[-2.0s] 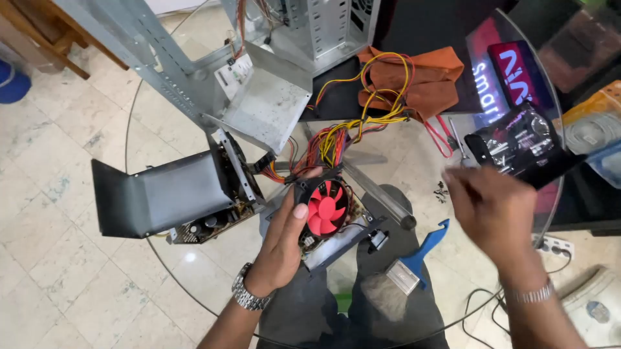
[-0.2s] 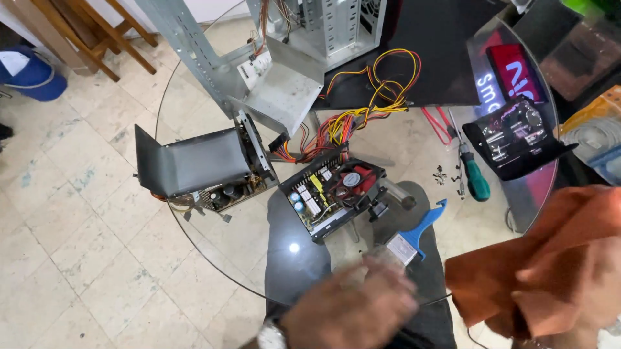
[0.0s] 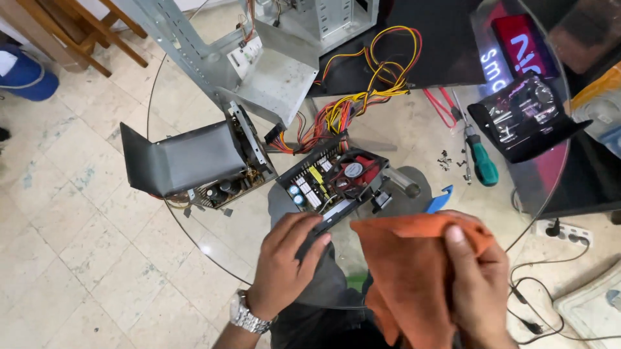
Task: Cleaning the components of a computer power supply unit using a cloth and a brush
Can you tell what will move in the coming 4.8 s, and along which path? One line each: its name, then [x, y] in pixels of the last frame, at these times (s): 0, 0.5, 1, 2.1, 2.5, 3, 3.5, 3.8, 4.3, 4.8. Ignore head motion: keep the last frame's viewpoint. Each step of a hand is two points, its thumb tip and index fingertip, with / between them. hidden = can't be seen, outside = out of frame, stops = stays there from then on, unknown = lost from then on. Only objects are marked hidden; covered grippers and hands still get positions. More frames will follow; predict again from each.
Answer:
orange cloth: [412, 271] [343, 227] [350, 222] [333, 216] [341, 226] [324, 245] [343, 200] [255, 193] [271, 158] [275, 196]
black cooling fan with red blades: [355, 172] [359, 165] [357, 153] [350, 147] [347, 153] [363, 151] [358, 170] [356, 162] hidden hidden
open black power supply unit with circuit board and colored wires: [328, 187] [329, 187] [328, 184] [329, 182] [327, 186] [321, 187] [321, 206] [330, 216] [335, 213] [332, 218]
left hand: [327, 239]/[323, 217] [327, 240]/[331, 223] [317, 227]/[316, 218] [287, 216]/[303, 214] [299, 215]/[296, 207] [296, 222]/[294, 217] [297, 254]/[303, 238] [273, 201]/[268, 189] [281, 199]/[280, 199] [278, 198]/[285, 194]
right hand: [457, 230]/[447, 220] [342, 236]/[351, 222] [345, 237]/[352, 224] [344, 237]/[343, 218] [352, 227]/[362, 212] [329, 268]/[336, 246] [352, 220]/[339, 196] [276, 191]/[268, 190] [308, 158]/[279, 155] [335, 208]/[307, 187]

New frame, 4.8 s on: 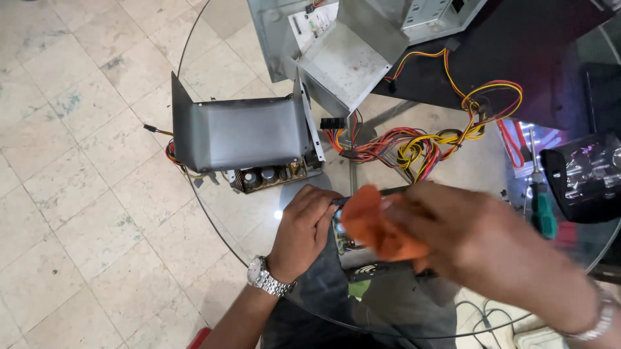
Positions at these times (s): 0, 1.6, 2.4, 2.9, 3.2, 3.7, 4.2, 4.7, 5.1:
orange cloth: [378, 225] outside [504, 224] [491, 208] [570, 178] [513, 238] [513, 227] [497, 230] [500, 223]
black cooling fan with red blades: hidden hidden [495, 244] [497, 228] [497, 219] [460, 233] [460, 224] [464, 212] [466, 214]
open black power supply unit with circuit board and colored wires: [383, 238] [397, 235] stops
left hand: [334, 205]/[340, 201] [470, 244]/[475, 217] [500, 266]/[511, 190] [458, 229]/[450, 161] [505, 256]/[497, 178] [468, 271]/[464, 192] [471, 268]/[468, 179] [469, 242]/[471, 188] [462, 230]/[467, 195]
right hand: [410, 238]/[388, 209] outside [538, 196]/[532, 184] [477, 219]/[480, 179] [581, 163]/[588, 133] [505, 225]/[491, 177] [505, 217]/[492, 172] [493, 232]/[489, 179] [492, 209]/[486, 187]

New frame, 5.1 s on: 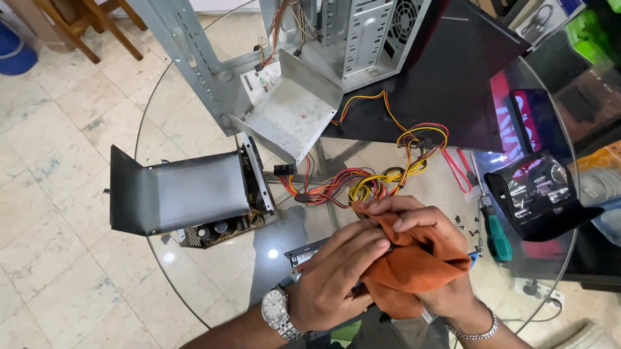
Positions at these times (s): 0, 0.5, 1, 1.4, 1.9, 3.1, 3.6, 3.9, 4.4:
orange cloth: [412, 267] [467, 235] [437, 275] [431, 273] [432, 271] [441, 263] [412, 267] [410, 264] [415, 258]
black cooling fan with red blades: [382, 260] [386, 261] [387, 263] [380, 286] [384, 287] [366, 262] [354, 256] [351, 261] [359, 262]
left hand: [388, 274]/[381, 241] [390, 278]/[380, 240] [388, 293]/[401, 291] [389, 301]/[411, 316] [396, 309]/[414, 321] [382, 287]/[377, 232] [374, 269]/[369, 223] [378, 275]/[374, 229] [378, 269]/[379, 234]
right hand: [401, 254]/[398, 231] [440, 248]/[453, 200] [417, 268]/[421, 249] [416, 269]/[415, 242] [434, 258]/[424, 239] [426, 268]/[418, 241] [392, 251]/[395, 239] [399, 253]/[393, 239] [394, 255]/[398, 229]

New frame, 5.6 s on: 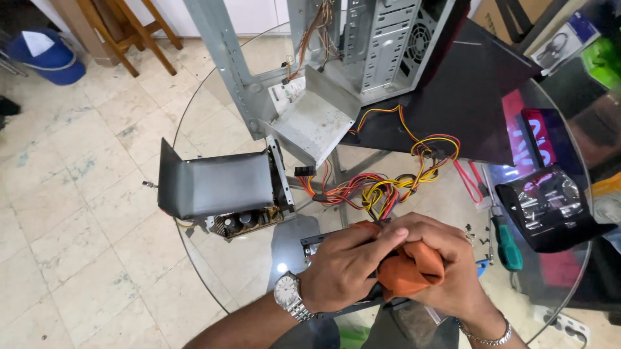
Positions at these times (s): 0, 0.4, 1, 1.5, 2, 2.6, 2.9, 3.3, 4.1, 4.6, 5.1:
orange cloth: [409, 269] [416, 254] [425, 253] [436, 256] [415, 268] [456, 251] [418, 271] [426, 241] [414, 249] [405, 268] [410, 241]
black cooling fan with red blades: [374, 252] [354, 241] [371, 233] [364, 236] [365, 245] [364, 241] [365, 246] [364, 223] [392, 236] [387, 237] [373, 240]
left hand: [391, 252]/[401, 230] [378, 245]/[353, 223] [392, 277]/[374, 187] [381, 261]/[367, 209] [370, 248]/[378, 215] [366, 248]/[369, 211] [369, 251]/[375, 216] [375, 249]/[367, 187] [383, 251]/[388, 227] [369, 262]/[393, 224] [375, 246]/[373, 224]
right hand: [385, 270]/[392, 245] [396, 252]/[398, 224] [412, 244]/[415, 230] [427, 248]/[425, 231] [407, 265]/[396, 247] [468, 228]/[462, 222] [402, 259]/[401, 252] [414, 222]/[411, 203] [395, 243]/[391, 214] [406, 248]/[411, 248] [388, 232]/[399, 208]

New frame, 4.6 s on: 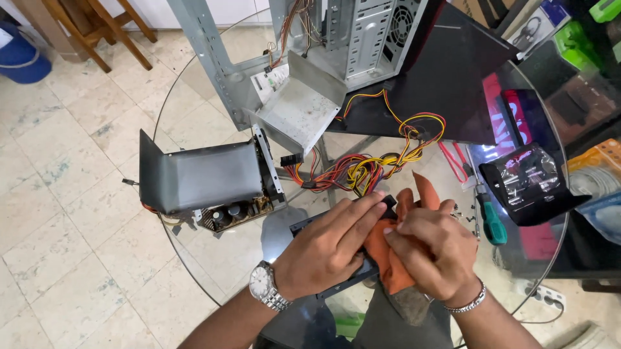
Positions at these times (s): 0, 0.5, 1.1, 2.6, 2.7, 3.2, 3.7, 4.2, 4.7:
orange cloth: [396, 247] [399, 221] [378, 247] [506, 219] [511, 224] [484, 217] [427, 278] [440, 283] [395, 244]
black cooling fan with red blades: [376, 218] [364, 221] [364, 205] [360, 202] [360, 202] [365, 204] [380, 243] [366, 251] [353, 264]
left hand: [360, 244]/[382, 204] [366, 227]/[363, 204] [353, 217]/[361, 189] [343, 134]/[323, 101] [334, 120]/[311, 94] [357, 235]/[352, 185] [371, 270]/[338, 193] [375, 303]/[356, 211] [363, 306]/[365, 217]
right hand: [396, 227]/[401, 227] [377, 214]/[387, 189] [376, 218]/[386, 200] [582, 199]/[519, 176] [586, 206]/[518, 176] [488, 187]/[472, 172] [406, 263]/[399, 235] [434, 294]/[402, 249] [367, 241]/[373, 211]

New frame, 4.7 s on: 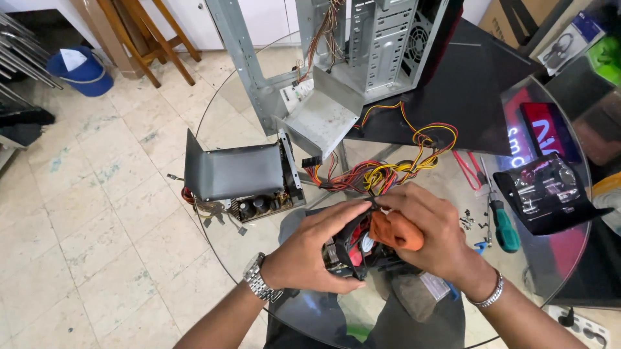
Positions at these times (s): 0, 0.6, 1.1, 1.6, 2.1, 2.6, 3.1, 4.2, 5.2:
orange cloth: [396, 231] [400, 229] [407, 264] [405, 257] [407, 259] [407, 272] [408, 270] [402, 289] [433, 266]
black cooling fan with red blades: [356, 242] [361, 240] [364, 239] [362, 243] [367, 241] [372, 251] [374, 252] [382, 250] [380, 237]
left hand: [364, 283]/[369, 204] [362, 284]/[372, 208] [370, 281]/[363, 212] [375, 275]/[364, 223] [375, 268]/[370, 224] [364, 259]/[376, 234] [364, 256]/[381, 236] [369, 259]/[384, 242] [367, 271]/[374, 194]
right hand: [372, 228]/[377, 200] [384, 227]/[375, 194] [392, 259]/[392, 234] [383, 247]/[386, 225] [378, 252]/[376, 229] [378, 273]/[392, 248] [378, 270]/[384, 249] [374, 273]/[377, 229] [415, 263]/[418, 246]

